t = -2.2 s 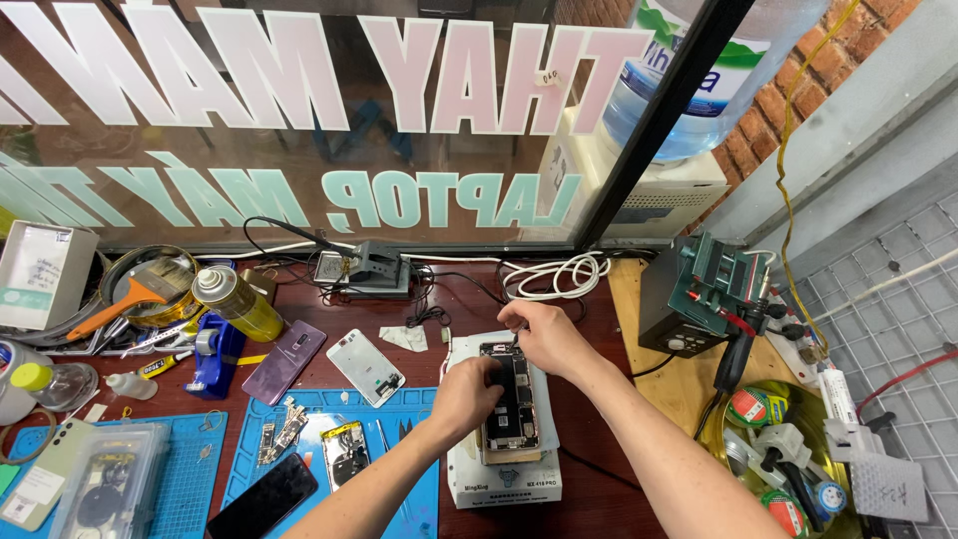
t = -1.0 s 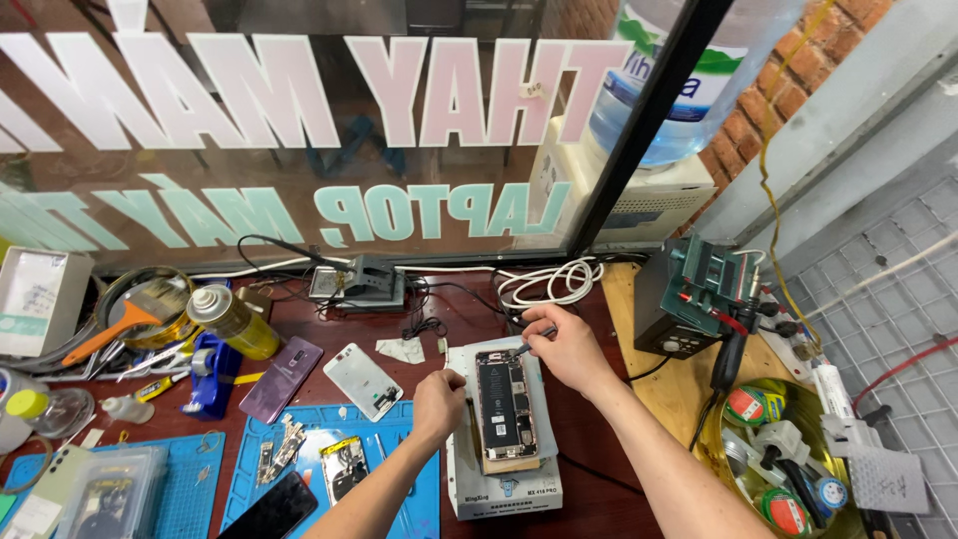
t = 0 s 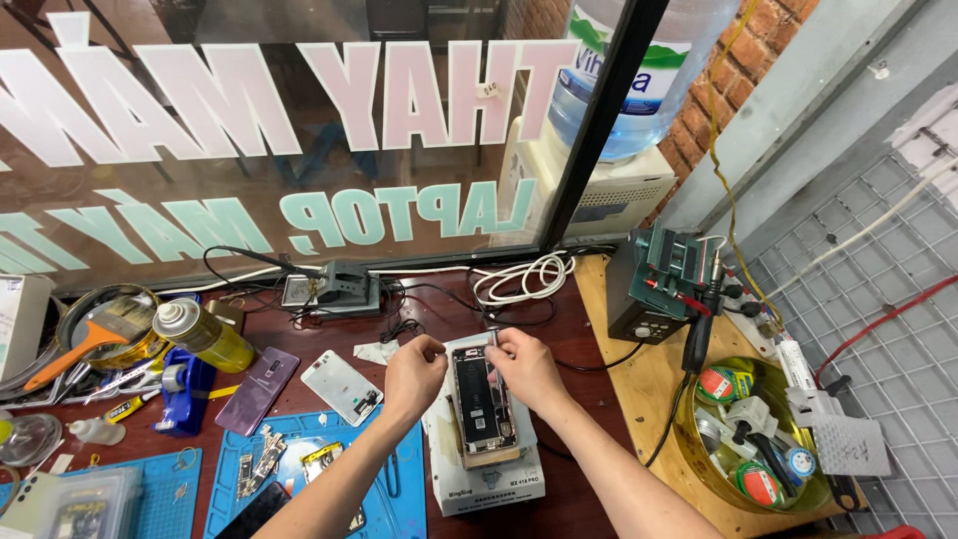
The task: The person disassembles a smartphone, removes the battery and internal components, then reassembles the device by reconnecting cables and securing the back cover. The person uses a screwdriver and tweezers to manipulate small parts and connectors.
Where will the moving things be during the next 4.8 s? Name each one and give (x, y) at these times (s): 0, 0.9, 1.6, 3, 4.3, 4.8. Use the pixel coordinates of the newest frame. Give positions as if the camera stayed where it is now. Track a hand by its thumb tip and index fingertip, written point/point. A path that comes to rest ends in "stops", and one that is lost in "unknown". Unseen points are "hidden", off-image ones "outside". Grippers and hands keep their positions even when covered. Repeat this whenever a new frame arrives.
metal tweezers: (495, 341) (492, 332) (484, 331) (543, 418) stops
left hand: (440, 355)/(440, 349) (482, 413)/(477, 376) (482, 415)/(476, 377) (451, 415)/(444, 429) (478, 392)/(465, 334) (468, 390)/(464, 343)
right hand: (486, 349)/(486, 344) (500, 318)/(497, 299) (491, 321)/(487, 303) (556, 394)/(562, 363) (493, 334)/(493, 318) (493, 331)/(489, 319)

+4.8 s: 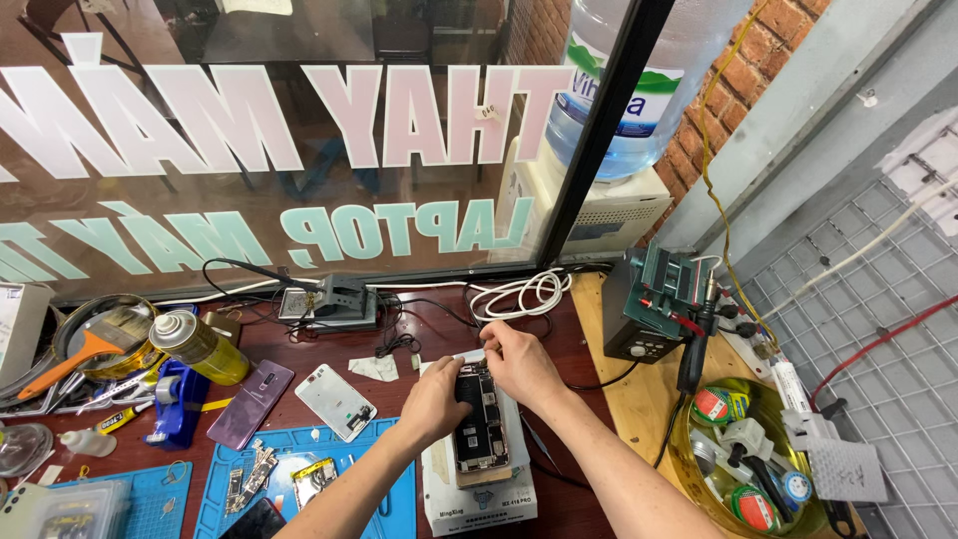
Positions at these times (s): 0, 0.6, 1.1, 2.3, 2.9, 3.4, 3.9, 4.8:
left hand: (464, 407)/(461, 359) (462, 416)/(461, 372) (461, 415)/(461, 372) (463, 413)/(464, 371) (463, 376)/(458, 357) (460, 381)/(458, 368) (466, 368)/(472, 365) (474, 361)/(470, 362)
right hand: (490, 349)/(486, 336) (488, 348)/(482, 334) (486, 346)/(482, 334) (464, 338)/(471, 338) (465, 340)/(464, 337) (482, 344)/(465, 334) (490, 344)/(485, 334) (527, 347)/(522, 337)

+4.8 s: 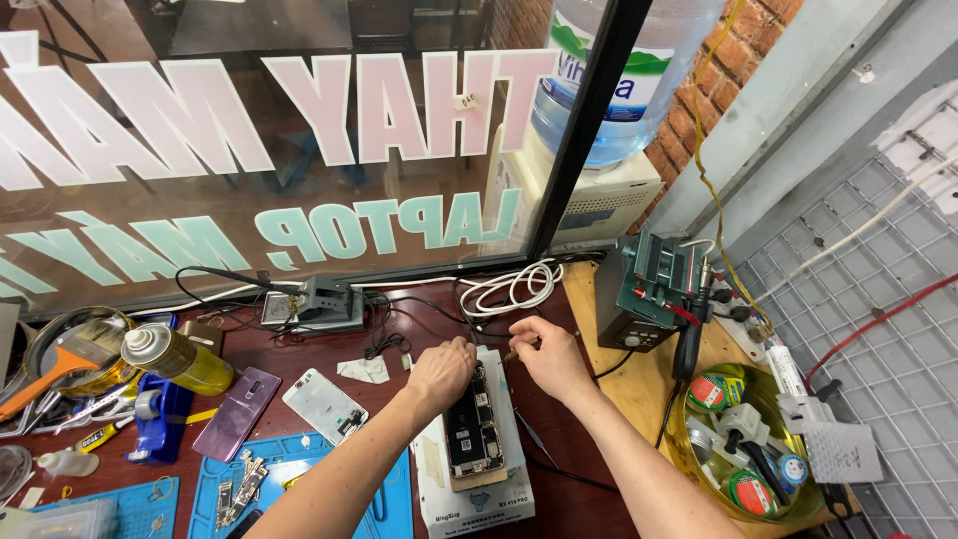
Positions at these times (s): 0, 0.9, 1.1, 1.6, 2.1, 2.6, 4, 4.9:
small brass screwdriver: (513, 353) (517, 359) (519, 358) (517, 359) (509, 365) (492, 427) (491, 426) (454, 392)
left hand: (467, 357)/(463, 358) (469, 372)/(473, 361) (462, 373)/(467, 355) (456, 357)/(463, 343) (458, 360)/(466, 342) (460, 372)/(471, 347) (457, 361)/(461, 359) (445, 412)/(455, 414)
right hand: (520, 342)/(515, 331) (523, 346)/(519, 336) (525, 348)/(521, 337) (525, 345)/(519, 333) (516, 350)/(510, 338) (491, 407)/(474, 381) (493, 409)/(479, 377) (470, 358)/(470, 352)

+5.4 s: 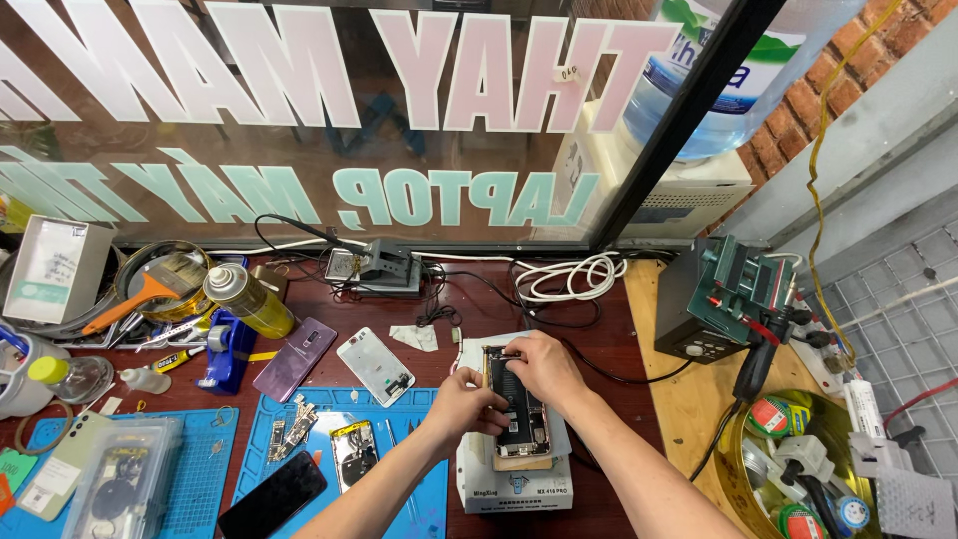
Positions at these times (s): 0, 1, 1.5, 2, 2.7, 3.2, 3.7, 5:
small brass screwdriver: (486, 376) (498, 380) (510, 389) (509, 395) (507, 394) (506, 394) (506, 403) (507, 403)
left hand: (497, 397)/(487, 388) (510, 399)/(500, 392) (520, 415)/(507, 405) (517, 421)/(504, 406) (516, 418)/(502, 404) (515, 421)/(503, 406) (515, 434)/(505, 417) (517, 433)/(505, 414)
right hand: (510, 366)/(509, 354) (532, 428)/(517, 352) (535, 409)/(535, 366) (525, 399)/(542, 381) (519, 404)/(533, 392) (524, 399)/(535, 390) (508, 356)/(498, 324) (510, 353)/(495, 318)

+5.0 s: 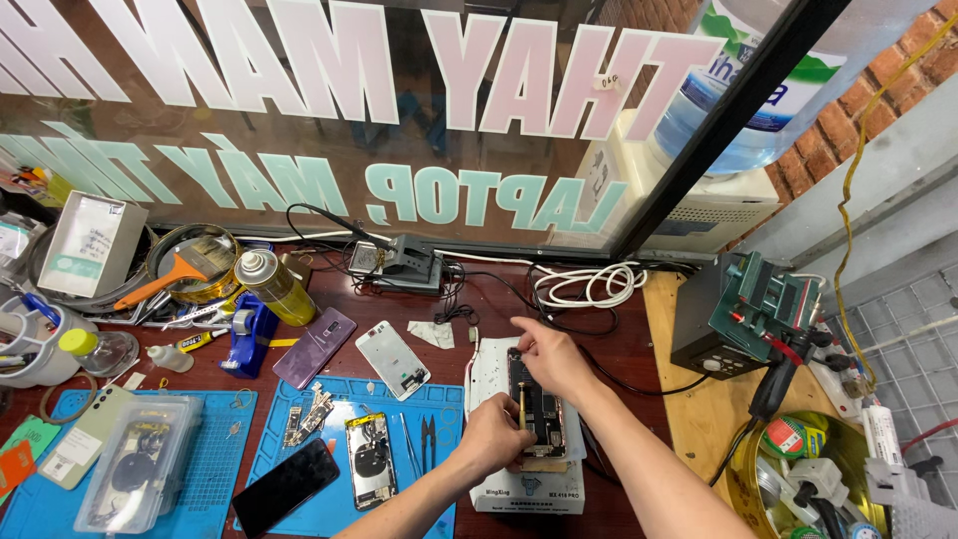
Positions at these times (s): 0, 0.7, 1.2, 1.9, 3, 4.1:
small brass screwdriver: (522, 407) (525, 408) (515, 389) (511, 362) hidden hidden
left hand: (532, 438)/(520, 418) (537, 439)/(523, 418) (512, 401)/(508, 397) (502, 381)/(511, 342) (505, 415)/(518, 387) (507, 408)/(520, 383)
right hand: (528, 358)/(515, 322) (545, 401)/(559, 382) (543, 403)/(559, 376) (541, 403)/(558, 372) (548, 391)/(556, 374) (545, 393)/(554, 391)

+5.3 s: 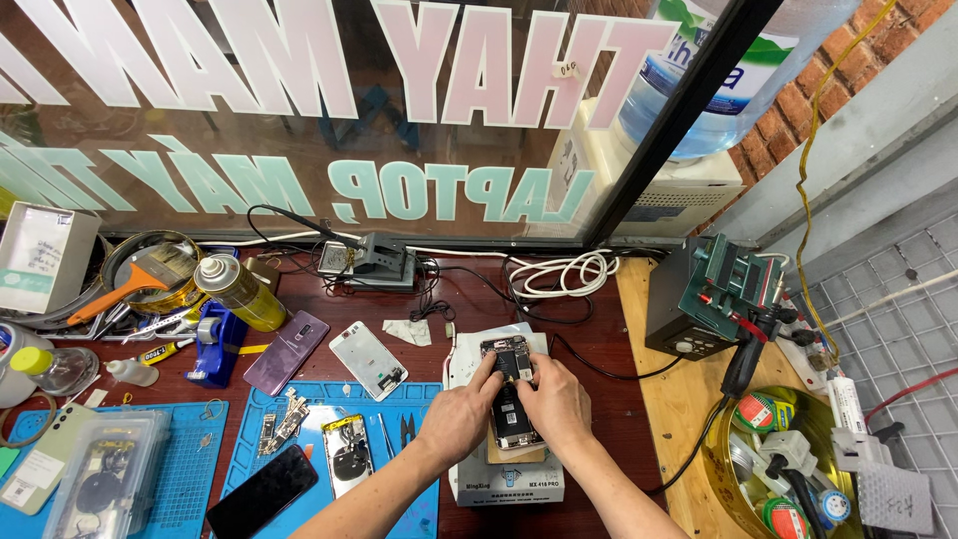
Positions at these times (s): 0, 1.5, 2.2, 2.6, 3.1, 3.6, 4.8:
left hand: (480, 409)/(493, 378) (481, 410)/(495, 378) (481, 410)/(495, 375) (483, 396)/(493, 371) (474, 349)/(473, 339) (488, 356)/(476, 347) (489, 352)/(483, 349)
right hand: (522, 382)/(531, 361) (521, 390)/(533, 369) (520, 385)/(532, 383) (520, 390)/(532, 374) (521, 386)/(534, 372) (524, 383)/(535, 366) (529, 389)/(536, 380)

